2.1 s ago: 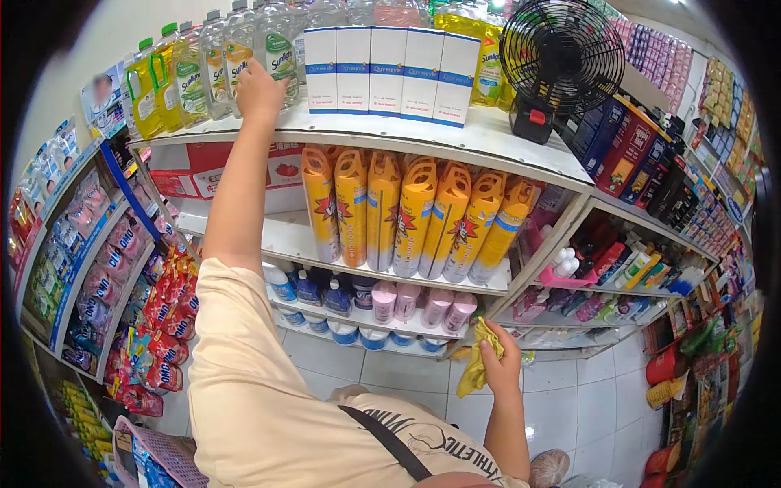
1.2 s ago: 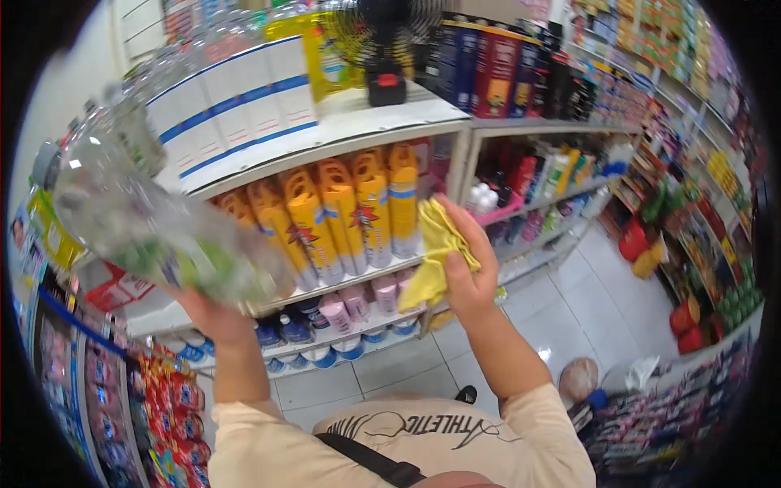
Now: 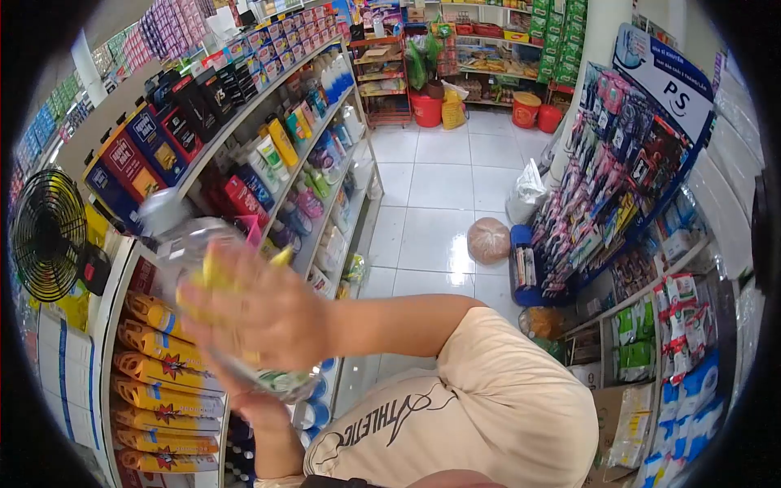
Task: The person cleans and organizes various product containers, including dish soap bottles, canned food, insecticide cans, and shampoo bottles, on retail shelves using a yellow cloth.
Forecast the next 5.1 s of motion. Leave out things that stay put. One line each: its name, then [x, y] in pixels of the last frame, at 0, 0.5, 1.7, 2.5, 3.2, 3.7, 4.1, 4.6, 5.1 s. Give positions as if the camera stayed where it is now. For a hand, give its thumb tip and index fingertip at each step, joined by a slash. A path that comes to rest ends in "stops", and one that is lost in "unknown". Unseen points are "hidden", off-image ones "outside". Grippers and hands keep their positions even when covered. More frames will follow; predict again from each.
yellow cloth: [226, 278] [335, 228] [314, 233] [364, 173] [375, 239] [248, 396] outside outside hidden
clear dish soap bottle with green label: [232, 299] [291, 204] [316, 230] [359, 198] [327, 230] [270, 338] [212, 461] outside hidden
left hand: [234, 396]/[192, 338] [302, 283]/[274, 244] [284, 229]/[305, 221] [309, 222]/[362, 208] [315, 262]/[335, 226] [313, 380]/[245, 371] outside outside unknown
right hand: [233, 347]/[196, 320] [347, 265]/[325, 261] [312, 236]/[325, 206] [362, 177]/[378, 137] [368, 243]/[347, 193] [273, 375]/[249, 311] outside/[190, 455] unknown

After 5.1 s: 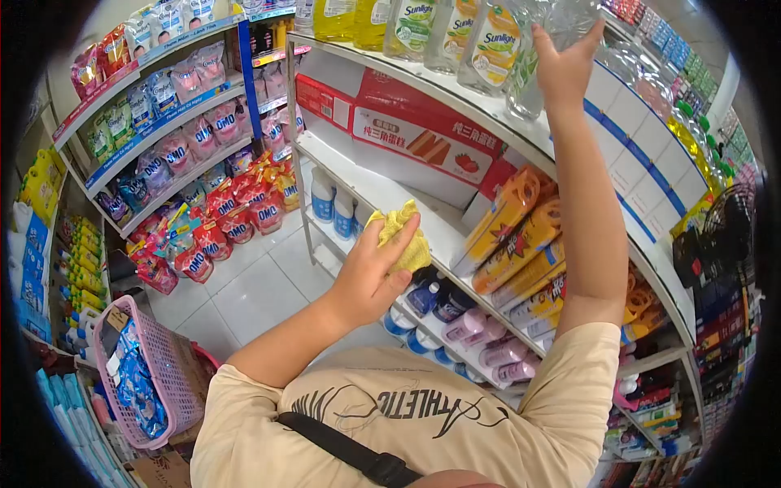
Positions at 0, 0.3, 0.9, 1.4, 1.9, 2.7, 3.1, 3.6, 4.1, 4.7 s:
yellow cloth: [402, 237] [400, 207] [354, 202] [290, 218] [280, 194] outside hidden hidden hidden hidden
clear dish soap bottle with orange label: [494, 45] [494, 45] [494, 45] [479, 31] [290, 168] [561, 451] outside hidden hidden hidden
left hand: [413, 275]/[413, 215] [407, 234]/[406, 192] [360, 229]/[360, 180] [290, 237]/[292, 191] [253, 198]/[304, 173] outside/[567, 456] outside unknown
right hand: [534, 25]/[599, 20] [526, 30]/[583, 28] [474, 33]/outside [440, 35]/[504, 7] [258, 230]/[280, 174] outside outside unknown

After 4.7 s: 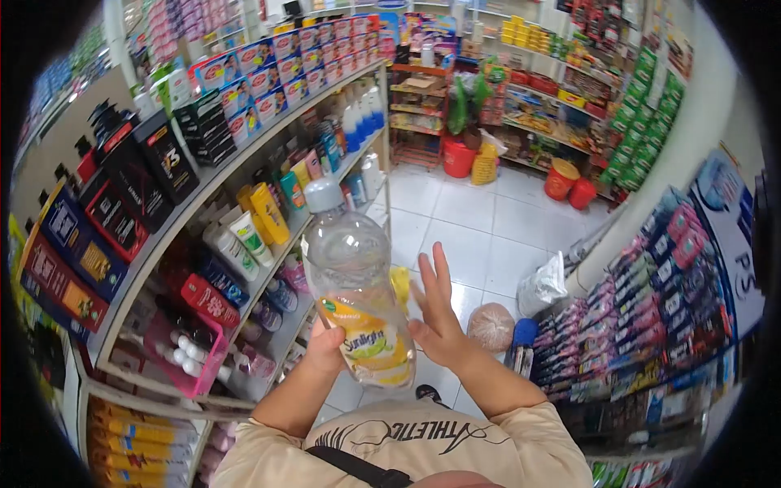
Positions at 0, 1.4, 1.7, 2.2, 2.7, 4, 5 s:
clear dish soap bottle with orange label: [359, 290] outside hidden hidden hidden hidden hidden
left hand: [340, 337]/[361, 289] outside unknown
right hand: [398, 336]/[419, 262] outside unknown

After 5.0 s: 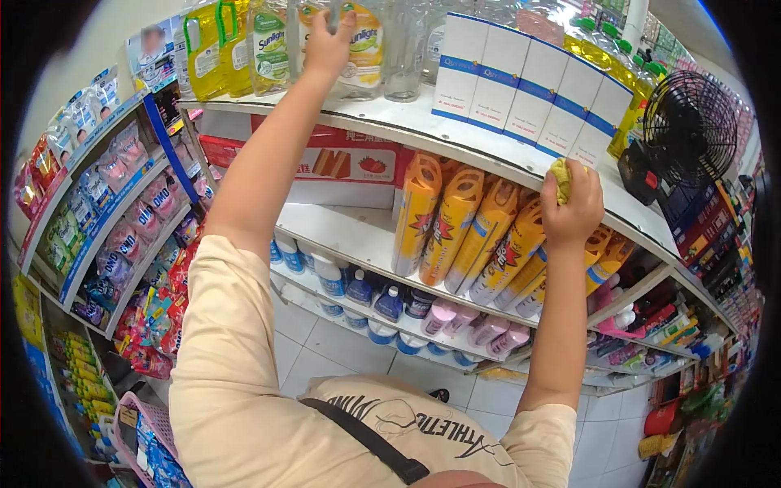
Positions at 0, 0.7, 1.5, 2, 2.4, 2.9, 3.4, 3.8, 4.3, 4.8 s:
yellow cloth: [560, 181] [561, 181] [452, 218] [523, 280] [460, 353] outside outside outside hidden hidden
clear dish soap bottle with orange label: [310, 30] [313, 40] [307, 150] [458, 269] [451, 257] [580, 435] outside [608, 487] [617, 467] outside
left hand: [354, 15]/[329, 14] [320, 51]/[289, 37] [325, 244]/[248, 165] [365, 335]/[414, 242] [315, 385]/[409, 241] outside/[548, 421] outside/[619, 473] outside/[603, 470] unknown
right hand: [550, 173]/[568, 160] [550, 174]/[569, 161] [409, 267]/[470, 229] [445, 301]/[504, 264] [418, 382]/[397, 384] outside outside outside/[642, 480] outside/[600, 479] outside

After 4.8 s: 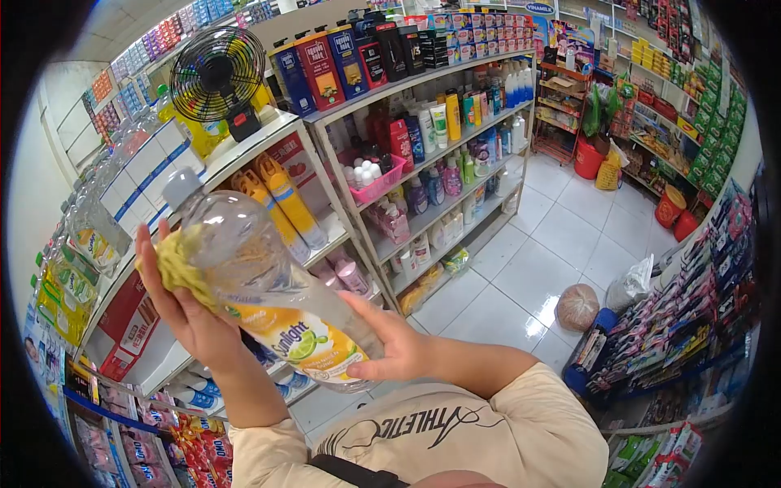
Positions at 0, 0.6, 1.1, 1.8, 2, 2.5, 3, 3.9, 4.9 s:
yellow cloth: [183, 268] [213, 277] [251, 261] [281, 311] [324, 231] hidden hidden [251, 284] [279, 244]
clear dish soap bottle with orange label: [275, 293] [273, 263] [397, 238] [285, 218] [283, 202] [313, 346] [332, 360] [310, 345] [320, 304]
left hand: [177, 284]/[148, 243] [207, 287]/[177, 245] [238, 269]/[245, 237] [276, 324]/[280, 269] [264, 331]/[257, 255] unknown
right hand: [351, 372]/[337, 289] [344, 368]/[346, 276] [337, 335]/[347, 250] [312, 315]/[348, 230] [308, 322]/[349, 237] [360, 404]/[314, 335] [367, 373]/[350, 309] [353, 374]/[341, 307] [349, 363]/[351, 285]

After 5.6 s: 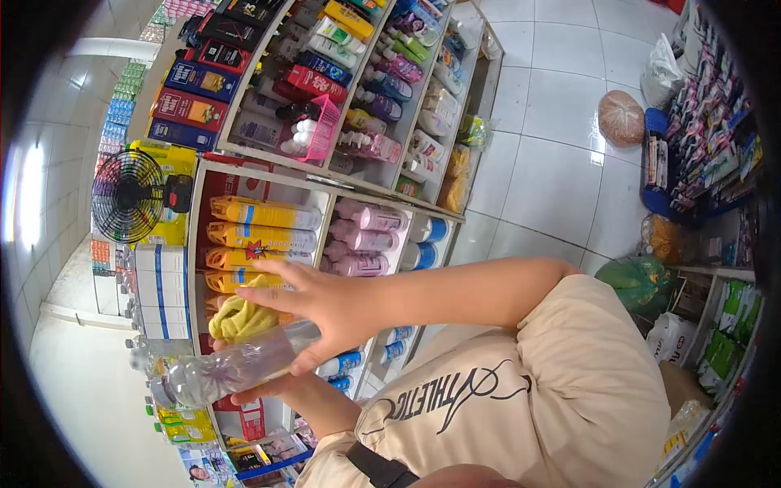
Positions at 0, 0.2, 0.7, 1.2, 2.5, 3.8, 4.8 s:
yellow cloth: [242, 317] [257, 328] [298, 300] [303, 284] [304, 274] [182, 266] [186, 259]
clear dish soap bottle with orange label: [242, 367] [288, 360] [247, 372] [250, 340] [303, 309] [178, 425] [186, 376]
left hand: [229, 405]/[209, 322] [261, 400]/[221, 320] [217, 415]/[175, 365] [273, 357]/[231, 312] [257, 332]/[264, 292] [174, 447]/[170, 434] [160, 378]/[159, 381]
right hand: [302, 367]/[241, 291] [321, 386]/[250, 340] [304, 334]/[291, 305] [305, 336]/[293, 302] [311, 303]/[304, 275] [189, 267]/[178, 264] [191, 262]/[182, 256]

